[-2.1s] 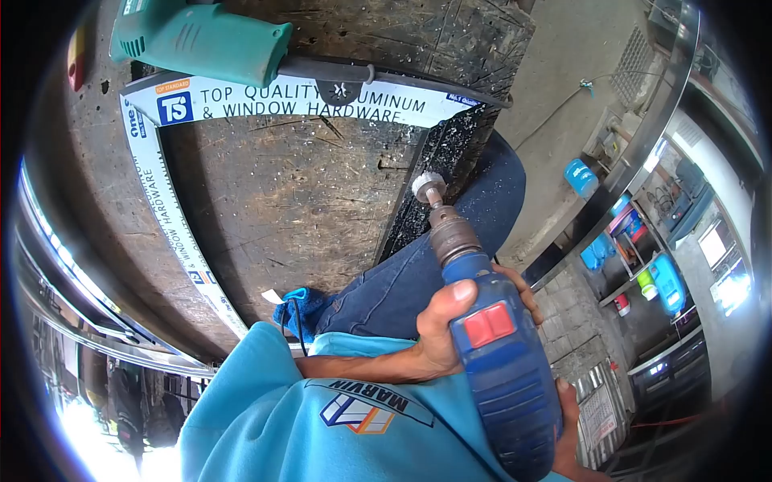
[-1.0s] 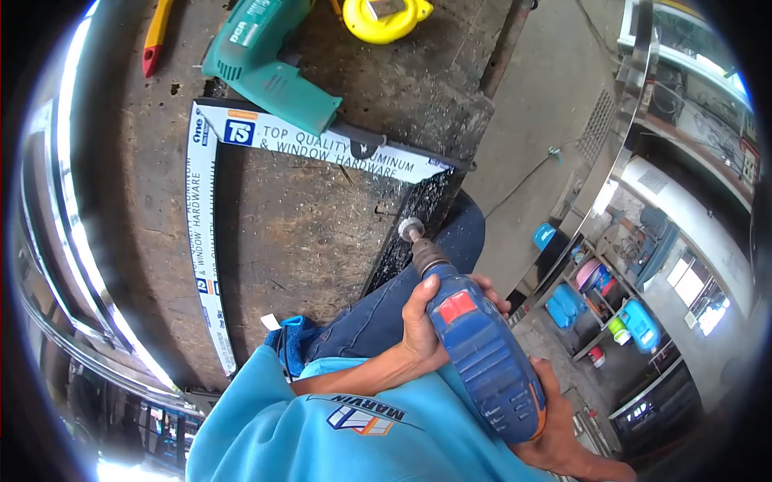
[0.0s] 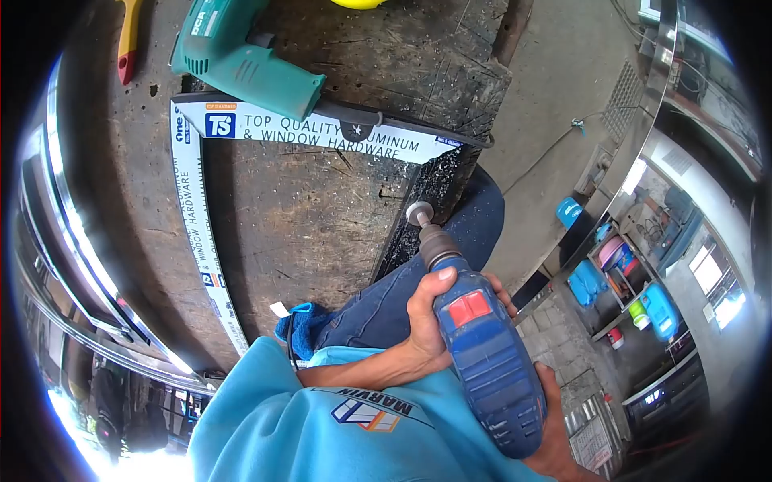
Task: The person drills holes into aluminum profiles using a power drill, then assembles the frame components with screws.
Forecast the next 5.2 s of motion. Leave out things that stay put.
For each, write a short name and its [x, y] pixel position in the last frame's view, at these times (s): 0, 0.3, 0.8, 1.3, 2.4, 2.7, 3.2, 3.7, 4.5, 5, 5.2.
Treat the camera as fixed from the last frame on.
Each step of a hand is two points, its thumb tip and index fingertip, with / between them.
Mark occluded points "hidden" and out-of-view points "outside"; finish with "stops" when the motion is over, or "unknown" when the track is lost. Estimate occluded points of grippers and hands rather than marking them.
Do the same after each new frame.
blue power drill with hole saw: [480, 334] [478, 343] [514, 450] [524, 429] [485, 446] [416, 437] [348, 425] [345, 417] [351, 414] stops
left hand: [440, 266]/[498, 284] [442, 279]/[497, 293] [547, 449]/[539, 434] [553, 437]/[544, 424] [510, 440]/[487, 436] [436, 428]/[414, 425] [351, 412]/[341, 413] [351, 412]/[342, 414] [354, 412]/[341, 410] stops
right hand: [490, 427]/[530, 364] [475, 444]/[541, 377] [438, 444]/[492, 391] [438, 436]/[474, 388] [473, 462]/[461, 448] [411, 463]/[396, 445] [363, 463]/[344, 443] [355, 455]/[340, 436] [364, 440]/[347, 424] [375, 447]/[355, 432] [374, 443]/[354, 428]

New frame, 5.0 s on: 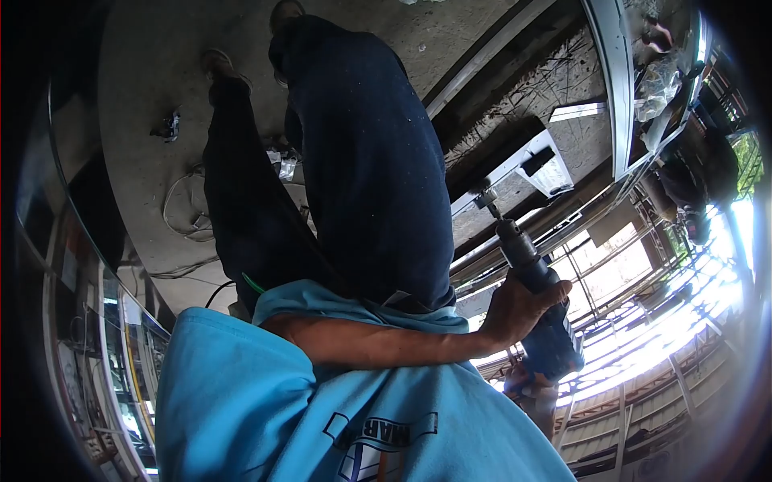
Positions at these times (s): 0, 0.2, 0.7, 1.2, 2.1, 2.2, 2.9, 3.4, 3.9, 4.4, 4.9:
left hand: [567, 286]/[547, 285] [567, 286]/[549, 287] [558, 284]/[553, 289] [533, 267]/[544, 283] [541, 270]/[557, 278] [542, 268]/[554, 278] [529, 261]/[554, 276] [528, 264]/[554, 275] [521, 260]/[555, 277] stops
right hand: [534, 384]/[530, 347] [538, 376]/[535, 339] [539, 376]/[537, 336] [534, 380]/[536, 341] [534, 380]/[534, 341] [527, 376]/[530, 336] [505, 352]/[513, 306] [503, 346]/[512, 299] stops

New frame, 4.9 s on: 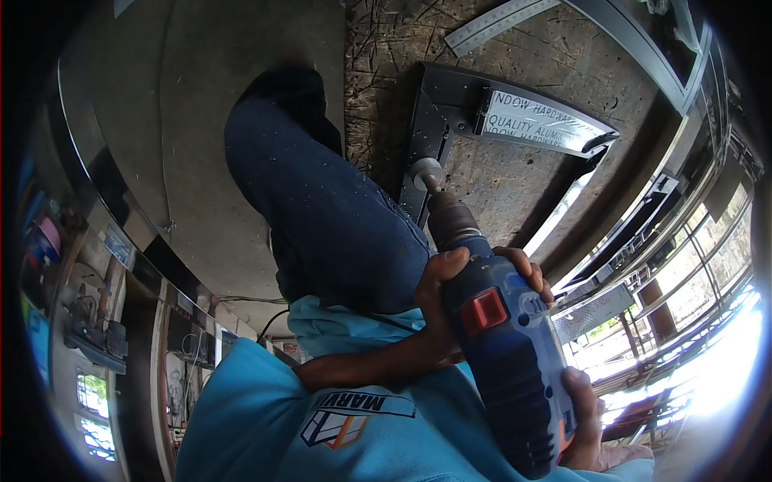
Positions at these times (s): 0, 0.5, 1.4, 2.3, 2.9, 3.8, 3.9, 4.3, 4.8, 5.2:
right hand: [475, 371]/[501, 303] [516, 430]/[549, 360] [556, 406]/[564, 362] [547, 401]/[570, 360] [547, 398]/[552, 359] [543, 407]/[567, 362] [542, 410]/[567, 362] [541, 410]/[559, 367] [567, 381]/[549, 362] [545, 404]/[572, 362]

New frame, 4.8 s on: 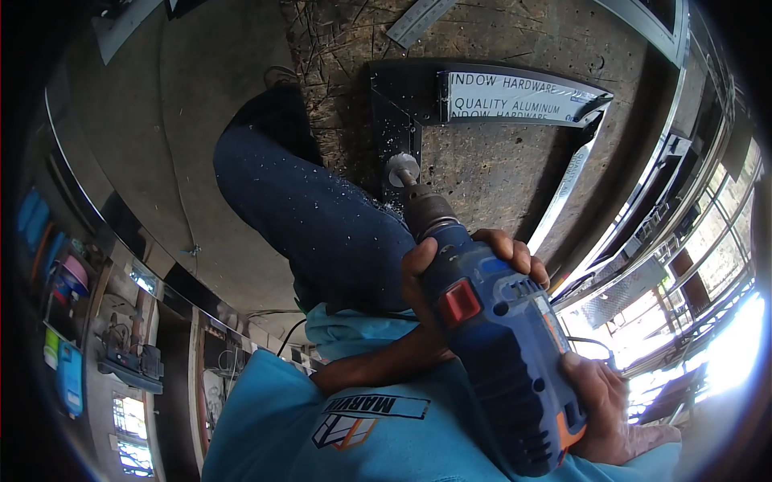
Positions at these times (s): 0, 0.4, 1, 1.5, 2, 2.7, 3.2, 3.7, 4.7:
blue power drill with hole saw: [493, 323] [488, 327] [485, 328] [482, 331] [478, 331] [477, 334] [489, 328] [490, 331] [495, 325]
left hand: [412, 242]/[505, 248] [408, 247]/[499, 249] [403, 245]/[497, 250] [401, 243]/[494, 254] [397, 247]/[487, 253] [398, 240]/[491, 250] [409, 243]/[500, 249] [407, 240]/[503, 248] [403, 239]/[501, 250]
right hand: [565, 379]/[550, 356] [540, 404]/[563, 359] [537, 407]/[566, 362] [537, 416]/[560, 368] [536, 416]/[557, 376] [513, 431]/[557, 371] [524, 415]/[566, 361] [525, 421]/[556, 356] [520, 420]/[567, 354]

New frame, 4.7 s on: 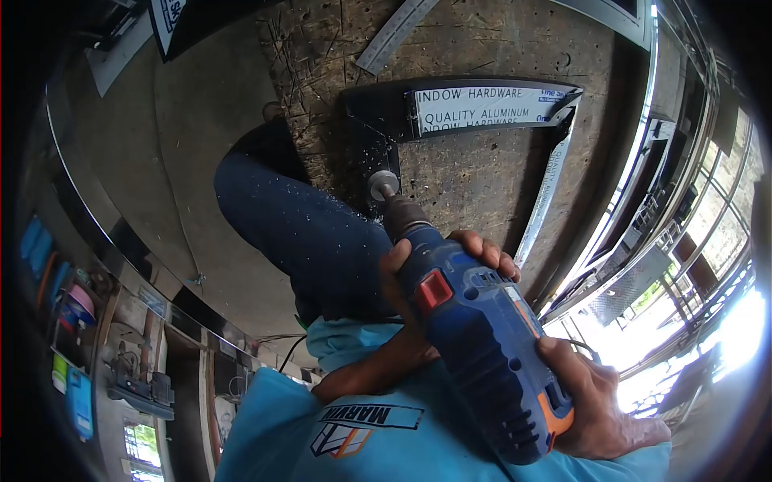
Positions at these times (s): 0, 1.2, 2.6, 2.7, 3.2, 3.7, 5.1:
blue power drill with hole saw: [473, 316] outside [277, 476] [289, 477] [389, 427] [423, 370] [436, 367]
left hand: [384, 246]/[470, 245] outside outside outside [406, 416]/[398, 403] [431, 309]/[427, 297] [438, 331]/[439, 321]
right hand: [513, 409]/[546, 337] [499, 444]/[517, 432] [267, 469]/[268, 445] [280, 471]/[276, 444] [382, 436]/[380, 418] [422, 364]/[409, 366] [428, 347]/[429, 341]

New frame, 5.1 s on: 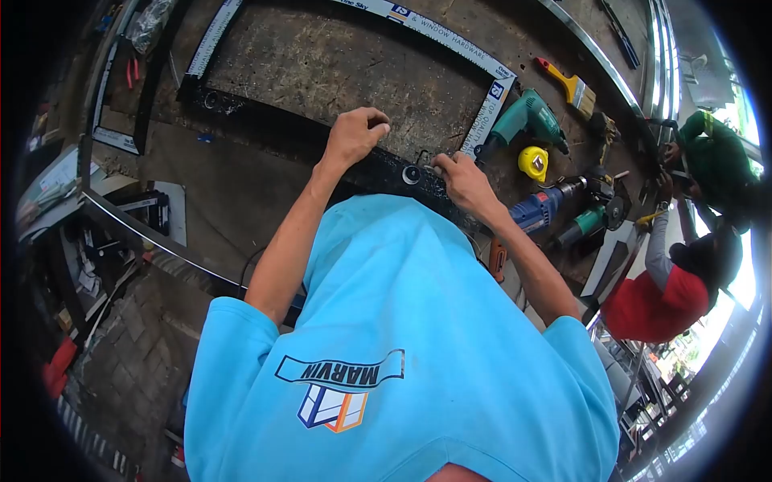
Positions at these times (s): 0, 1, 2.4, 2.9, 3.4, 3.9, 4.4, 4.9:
left hand: [384, 126]/[382, 121] [394, 187]/[393, 171] [397, 170]/[397, 156] [400, 174]/[399, 161] [408, 176]/[416, 159] [386, 188]/[396, 154] [391, 185]/[396, 149] [397, 192]/[405, 163]
right hand: [443, 168]/[437, 160] [428, 174]/[425, 168] [436, 178]/[430, 169] [433, 182]/[428, 172] [441, 174]/[432, 167] [429, 173]/[419, 167] [390, 183]/[392, 165] [416, 172]/[419, 166]

